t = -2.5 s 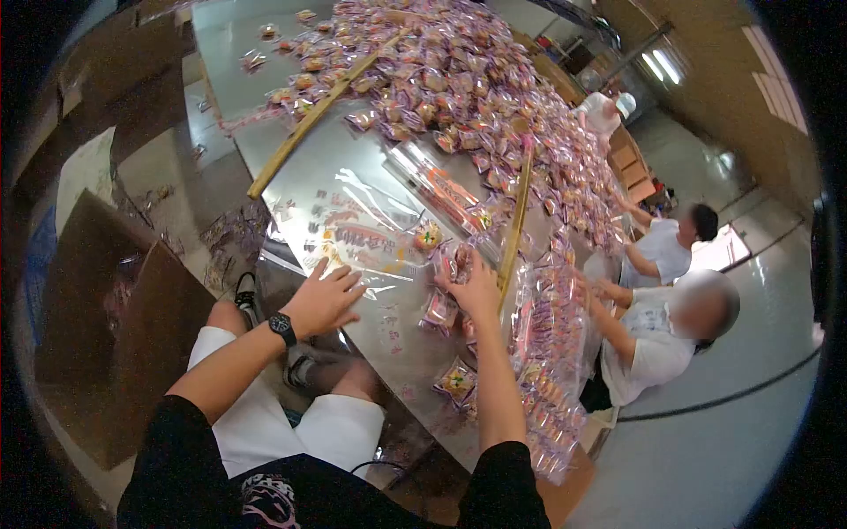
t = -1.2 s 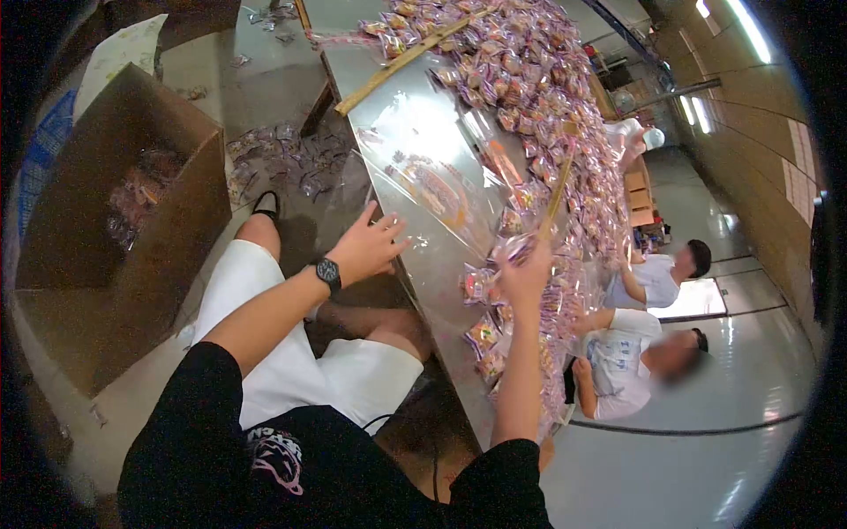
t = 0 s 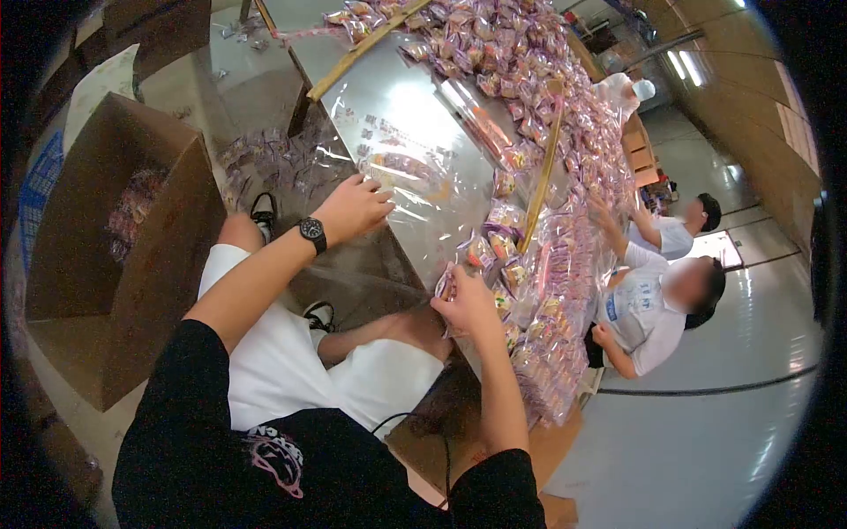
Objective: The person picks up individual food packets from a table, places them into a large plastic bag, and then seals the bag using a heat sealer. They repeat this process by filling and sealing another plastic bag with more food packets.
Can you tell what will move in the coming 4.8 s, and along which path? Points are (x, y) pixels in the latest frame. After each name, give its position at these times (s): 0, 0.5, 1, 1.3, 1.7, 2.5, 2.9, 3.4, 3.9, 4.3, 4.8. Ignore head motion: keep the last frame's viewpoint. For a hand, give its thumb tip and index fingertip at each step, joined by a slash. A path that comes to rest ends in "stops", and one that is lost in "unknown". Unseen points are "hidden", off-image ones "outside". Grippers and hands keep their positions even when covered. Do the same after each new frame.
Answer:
large clear printed plastic bag: (413, 183) (399, 179) (402, 178) (395, 169) (392, 159) (401, 170) (415, 178) (413, 199) (416, 178) (425, 183) (448, 182)
pair of purple-edged snack packets: (453, 279) (453, 271) (398, 231) (407, 247) (420, 210) (396, 215) (392, 197) (403, 180) (412, 165) (428, 172) (442, 164)
left hand: (375, 228)/(390, 205) (370, 219)/(370, 211) (372, 207)/(378, 190) (369, 213)/(378, 200) (361, 195)/(366, 181) (369, 141)/(368, 134) (402, 185)/(401, 172) (381, 206)/(387, 180) (381, 185)/(394, 169) (378, 177)/(391, 165) (397, 190)/(407, 174)
right hand: (435, 303)/(454, 270) (436, 290)/(454, 257) (381, 231)/(417, 205) (388, 205)/(402, 195) (412, 191)/(413, 183) (389, 214)/(395, 190) (381, 192)/(388, 166) (368, 196)/(378, 178) (398, 184)/(409, 169) (423, 154)/(435, 152) (436, 146)/(458, 136)

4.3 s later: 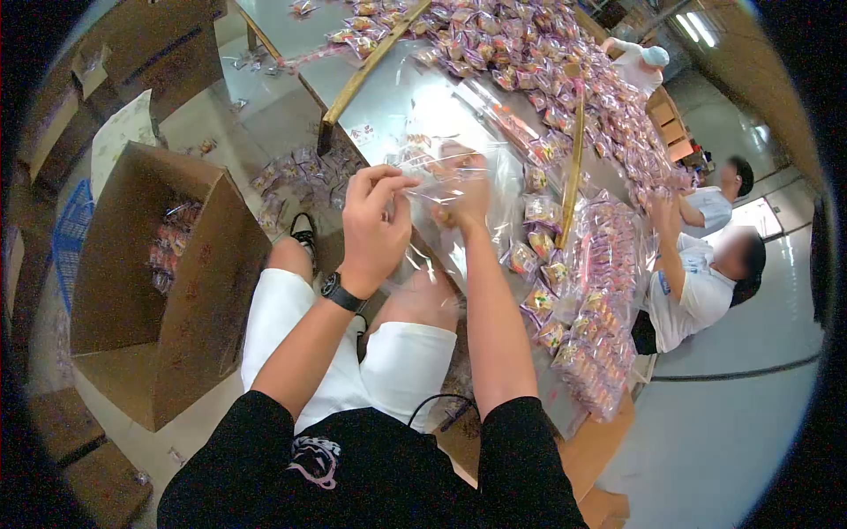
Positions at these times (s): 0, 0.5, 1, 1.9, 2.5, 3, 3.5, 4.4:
large clear printed plastic bag: (450, 192) (473, 187) (437, 173) (431, 179) (446, 197) (438, 187) (442, 194) (450, 202)
pair of purple-edged snack packets: (453, 179) (466, 169) (401, 148) (398, 171) (402, 158) (404, 165) (414, 171) (407, 148)
left hand: (398, 194)/(408, 181) (419, 204)/(427, 186) (418, 221)/(419, 202) (392, 158)/(396, 158) (401, 174)/(407, 170) (393, 154)/(382, 156) (405, 158)/(375, 152) (417, 167)/(382, 145)
right hand: (444, 162)/(458, 157) (458, 152)/(479, 138) (383, 148)/(405, 142) (402, 190)/(406, 164) (400, 170)/(411, 143) (436, 165)/(437, 161) (431, 199)/(454, 183) (403, 166)/(427, 150)

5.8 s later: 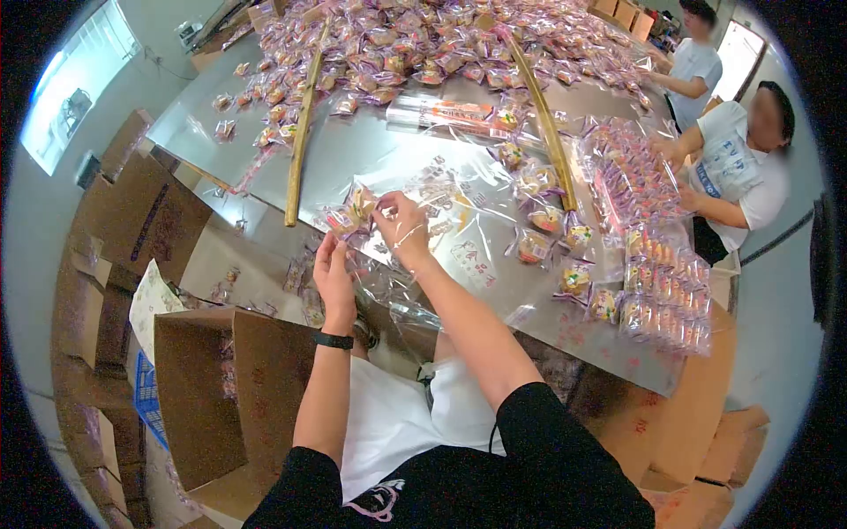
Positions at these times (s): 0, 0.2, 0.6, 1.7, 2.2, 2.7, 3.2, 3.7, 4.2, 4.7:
large clear printed plastic bag: (426, 238) (420, 229) (416, 217) (409, 224) (416, 221) (411, 215) (417, 218) (428, 231) stops
pair of purple-edged snack packets: (349, 212) (349, 215) (342, 212) (332, 219) (340, 211) (339, 214) (346, 215) stops
left hand: (340, 243)/(332, 231) (344, 243)/(329, 228) (339, 241)/(324, 229) (335, 225)/(304, 221) (347, 224)/(308, 221) (347, 229)/(316, 216) (323, 240)/(316, 232) (358, 337)/(356, 332) (423, 369)/(422, 365) (427, 369)/(427, 365)
right hand: (374, 214)/(383, 201) (371, 222)/(371, 207) (350, 226)/(349, 202) (357, 225)/(353, 201) (369, 216)/(369, 198) (360, 219)/(360, 196) (377, 227)/(381, 201) (570, 271)/(583, 246) (554, 296)/(576, 255) (513, 275)/(523, 250)

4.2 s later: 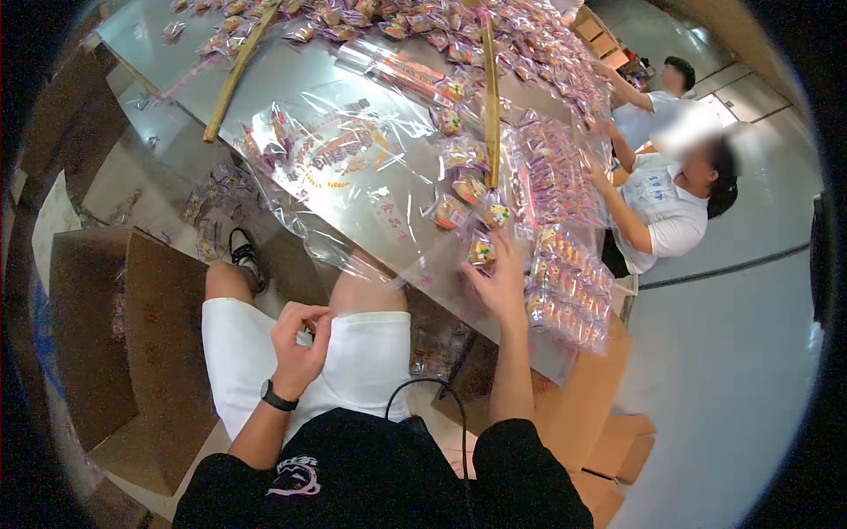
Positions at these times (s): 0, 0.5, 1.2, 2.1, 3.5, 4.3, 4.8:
pair of purple-edged snack packets: (449, 213) (446, 221) (447, 196) (451, 287) (387, 309) (329, 308) (348, 309)
left hand: (325, 318)/(324, 314) (329, 319)/(330, 315) (324, 315)/(326, 311) (332, 326)/(334, 326) (382, 350)/(350, 285) (344, 334)/(335, 277) (358, 344)/(342, 277)
right hand: (465, 267)/(494, 231) (428, 236)/(444, 214) (426, 197)/(460, 162) (447, 280)/(461, 274) (414, 297)/(395, 273) (323, 360)/(351, 285) (342, 353)/(386, 300)

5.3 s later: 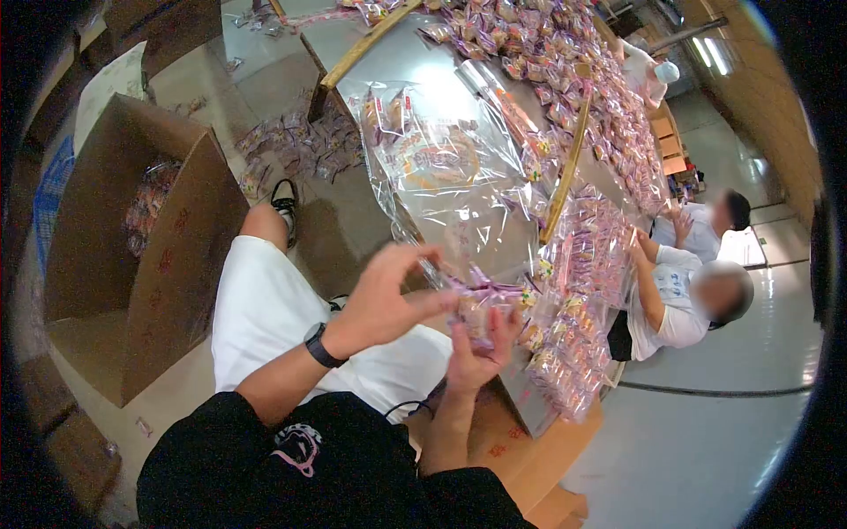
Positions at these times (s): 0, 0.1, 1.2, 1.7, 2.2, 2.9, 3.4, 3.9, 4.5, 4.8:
large clear printed plastic bag: (447, 179) (447, 179) (451, 170) (437, 151) (441, 154) (440, 161) (451, 163) stops
pair of purple-edged snack packets: (482, 304) (491, 302) (452, 142) (426, 101) (415, 94) (423, 99) (429, 105) (429, 105) (432, 108) (421, 102)
left hand: (448, 309)/(438, 255) (440, 282)/(428, 229) (430, 189)/(433, 175) (378, 120)/(351, 95) (374, 110)/(353, 93) (357, 108)/(351, 97) (294, 243)/(291, 220) (300, 233)/(297, 218) (298, 225)/(294, 221) (297, 223)/(292, 219)
right hand: (453, 324)/(494, 306) (461, 316)/(497, 293) (418, 143)/(453, 129) (410, 122)/(444, 107) (402, 124)/(442, 95) (431, 116)/(451, 101) (543, 211)/(551, 203) (429, 243)/(426, 219) (444, 104)/(467, 116) (422, 113)/(451, 102)

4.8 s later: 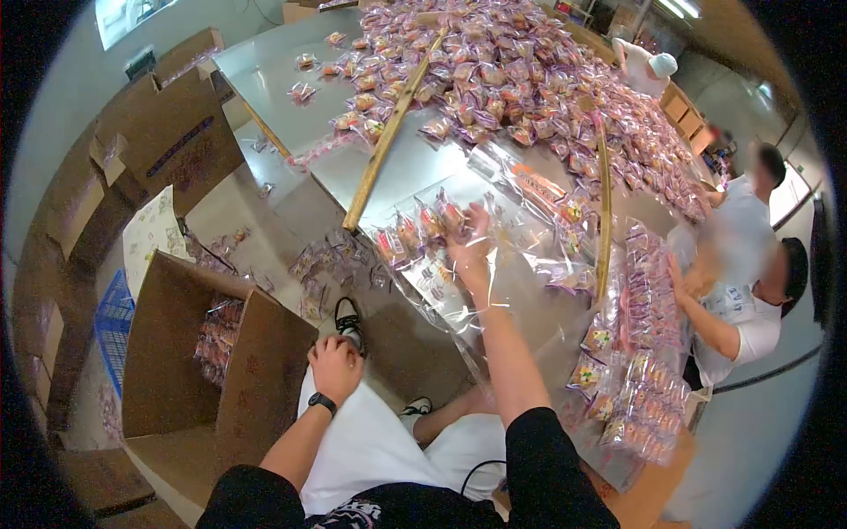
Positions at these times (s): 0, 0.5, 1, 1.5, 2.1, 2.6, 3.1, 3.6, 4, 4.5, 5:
purple-edged snack packet: hidden hidden (572, 243) (572, 243) hidden hidden (562, 218) (638, 268) (491, 384) (471, 421) (457, 436)
purple-edged snack packet: hidden hidden hidden hidden hidden hidden (562, 242) (635, 288) (524, 406) (539, 407) (510, 411)
left hand: (357, 357)/(352, 354) (359, 358)/(354, 353) (363, 359)/(356, 351) (366, 356)/(357, 347) (367, 355)/(358, 348) (367, 356)/(358, 347) (366, 354)/(357, 344) (366, 345)/(362, 340) (499, 397)/(487, 358) (468, 428)/(468, 396) (466, 442)/(466, 445)
right hand: (445, 229)/(469, 208) (457, 241)/(480, 211) (583, 276)/(583, 271) (578, 246)/(580, 244) (537, 274)/(572, 230) (548, 252)/(562, 216) (553, 237)/(569, 214) (616, 285)/(637, 264) (502, 415)/(519, 371) (516, 424)/(569, 374) (500, 427)/(520, 394)

